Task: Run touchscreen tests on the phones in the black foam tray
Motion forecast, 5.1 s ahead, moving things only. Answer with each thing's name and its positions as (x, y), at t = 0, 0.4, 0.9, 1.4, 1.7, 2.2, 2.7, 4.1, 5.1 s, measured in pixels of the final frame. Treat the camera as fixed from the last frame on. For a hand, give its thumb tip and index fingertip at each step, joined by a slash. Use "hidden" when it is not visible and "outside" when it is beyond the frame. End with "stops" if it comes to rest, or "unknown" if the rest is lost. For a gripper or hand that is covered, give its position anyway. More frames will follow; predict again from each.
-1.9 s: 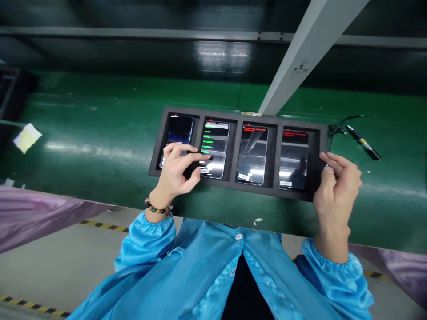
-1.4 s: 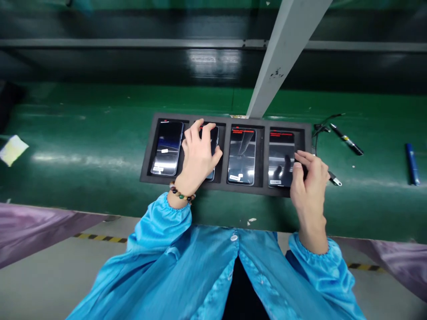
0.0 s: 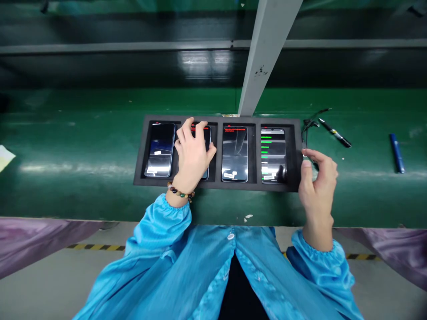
blue pen: (397, 153) (397, 153) (397, 153) (397, 153) (397, 153) (397, 153) (397, 153) hidden (287, 204)
left hand: (211, 145)/(208, 125) (209, 144)/(206, 123) (193, 151)/(188, 135) (187, 161)/(187, 153) (187, 165)/(189, 159) (179, 172)/(185, 164) (179, 177)/(188, 169) (175, 172)/(180, 160) (261, 219)/(251, 216)
right hand: (306, 163)/(304, 151) (295, 161)/(293, 148) (240, 161)/(240, 149) (268, 166)/(264, 154) (286, 175)/(278, 164) (262, 172)/(251, 162) (313, 166)/(304, 155) unknown

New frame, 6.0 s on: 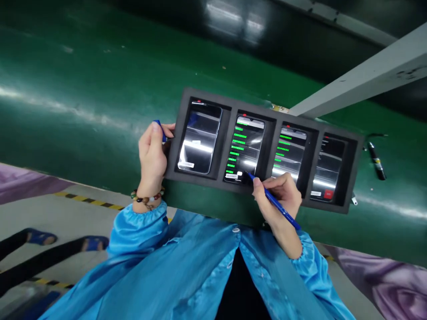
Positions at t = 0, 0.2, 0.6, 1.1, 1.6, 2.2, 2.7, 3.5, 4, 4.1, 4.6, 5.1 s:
blue pen: (275, 202) (269, 200) (269, 200) (272, 200) (271, 200) (271, 201) (281, 201) (321, 213) (321, 212) (321, 211) (378, 225) (363, 221)
blue pen cap: (159, 130) (162, 122) (164, 122) (165, 121) (164, 121) (165, 121) (165, 122) (163, 122) (165, 122) (164, 122) (163, 121) (158, 119)
left hand: (156, 121)/(172, 137) (160, 119)/(172, 136) (162, 119)/(171, 137) (162, 118)/(171, 137) (161, 118)/(170, 136) (163, 119)/(170, 137) (163, 118)/(170, 136) (153, 118)/(166, 132) (158, 117)/(167, 133) (156, 118)/(167, 133) (153, 112)/(164, 132) (150, 106)/(158, 129)
right hand: (254, 182)/(266, 191) (252, 180)/(262, 197) (254, 179)/(264, 199) (257, 179)/(266, 200) (254, 179)/(265, 199) (255, 180)/(265, 200) (266, 180)/(274, 198) (299, 185)/(308, 207) (300, 186)/(308, 206) (300, 186)/(308, 206) (353, 193)/(360, 218) (342, 195)/(347, 215)

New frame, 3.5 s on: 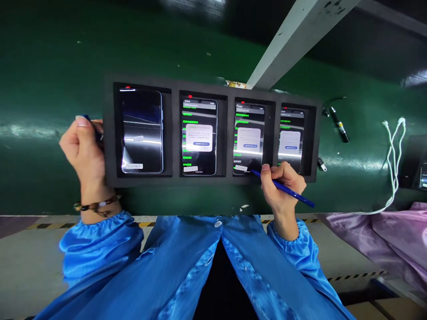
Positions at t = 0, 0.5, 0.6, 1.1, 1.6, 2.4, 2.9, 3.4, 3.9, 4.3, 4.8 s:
blue pen: (284, 188) (283, 187) (283, 187) (336, 188) (325, 186) (326, 186) (344, 166) (343, 148) stops
blue pen cap: (89, 123) (89, 122) (88, 122) (87, 121) (79, 120) (80, 120) (298, 214) (304, 202) (309, 190) stops
left hand: (79, 120)/(101, 135) (82, 117)/(103, 136) (81, 120)/(102, 136) (75, 112)/(98, 135) (67, 106)/(92, 133) (69, 95)/(88, 135) (298, 216)/(306, 214) (289, 215)/(303, 205) (194, 162)/(199, 150) (194, 161)/(198, 143) (192, 156)/(194, 132)
right hand: (263, 165)/(274, 185) (264, 166)/(274, 185) (264, 166)/(274, 184) (314, 161)/(323, 184) (307, 166)/(313, 184) (311, 166)/(319, 184) (343, 169)/(347, 163) (318, 173)/(316, 159) (269, 169)/(257, 152) (321, 158)/(312, 144) (311, 158)/(299, 146)

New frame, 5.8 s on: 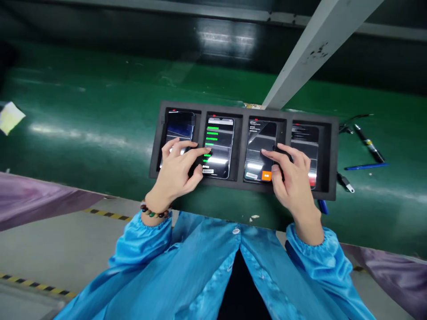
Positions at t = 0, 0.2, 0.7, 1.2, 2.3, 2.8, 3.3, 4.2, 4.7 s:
left hand: (200, 166)/(210, 152) (200, 167)/(210, 150) (194, 163)/(202, 153) (193, 158)/(200, 149) (205, 165)/(211, 148) unknown
right hand: (275, 167)/(262, 153) (275, 167)/(263, 153) (329, 166)/(323, 148) (330, 167)/(319, 153) (319, 166)/(312, 149) (326, 170)/(314, 158) (277, 171)/(267, 158) (279, 168)/(267, 155) (277, 170)/(263, 160)

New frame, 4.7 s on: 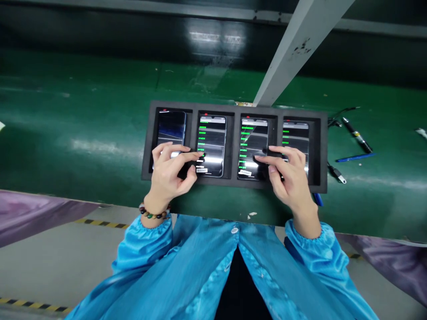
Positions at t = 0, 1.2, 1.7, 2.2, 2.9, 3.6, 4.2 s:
short black USB adapter cable: (338, 112) (338, 112) (369, 99) outside (341, 215) (331, 207) (332, 205)
black smartphone: (296, 149) (296, 149) (296, 149) (296, 149) (306, 159) (294, 159) (293, 159)
left hand: (193, 168)/(199, 159) (192, 163)/(194, 156) (190, 155)/(196, 152) (303, 172)/(305, 164) (328, 183)/(306, 174) (313, 131)/(293, 130) (312, 129)/(294, 131)
right hand: (271, 166)/(257, 157) (348, 134)/(346, 137) (373, 97)/(367, 104) outside/(402, 203) (326, 217)/(315, 213) (297, 201)/(289, 199) (298, 198)/(290, 195)

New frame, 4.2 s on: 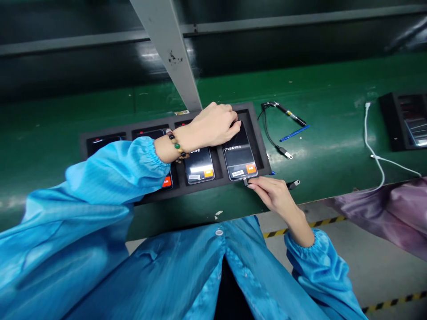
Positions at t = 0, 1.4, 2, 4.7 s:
short black USB adapter cable: (270, 139) hidden (217, 201) (204, 211)
short black USB adapter cable: (259, 118) (259, 118) (259, 118) (244, 232)
black smartphone: (199, 160) (199, 160) (199, 166) (184, 167)
black smartphone: (165, 180) (165, 180) (165, 180) (157, 162)
left hand: (240, 122)/(233, 127) (213, 170)/(212, 163) (225, 177)/(216, 171) (169, 117)/(164, 135)

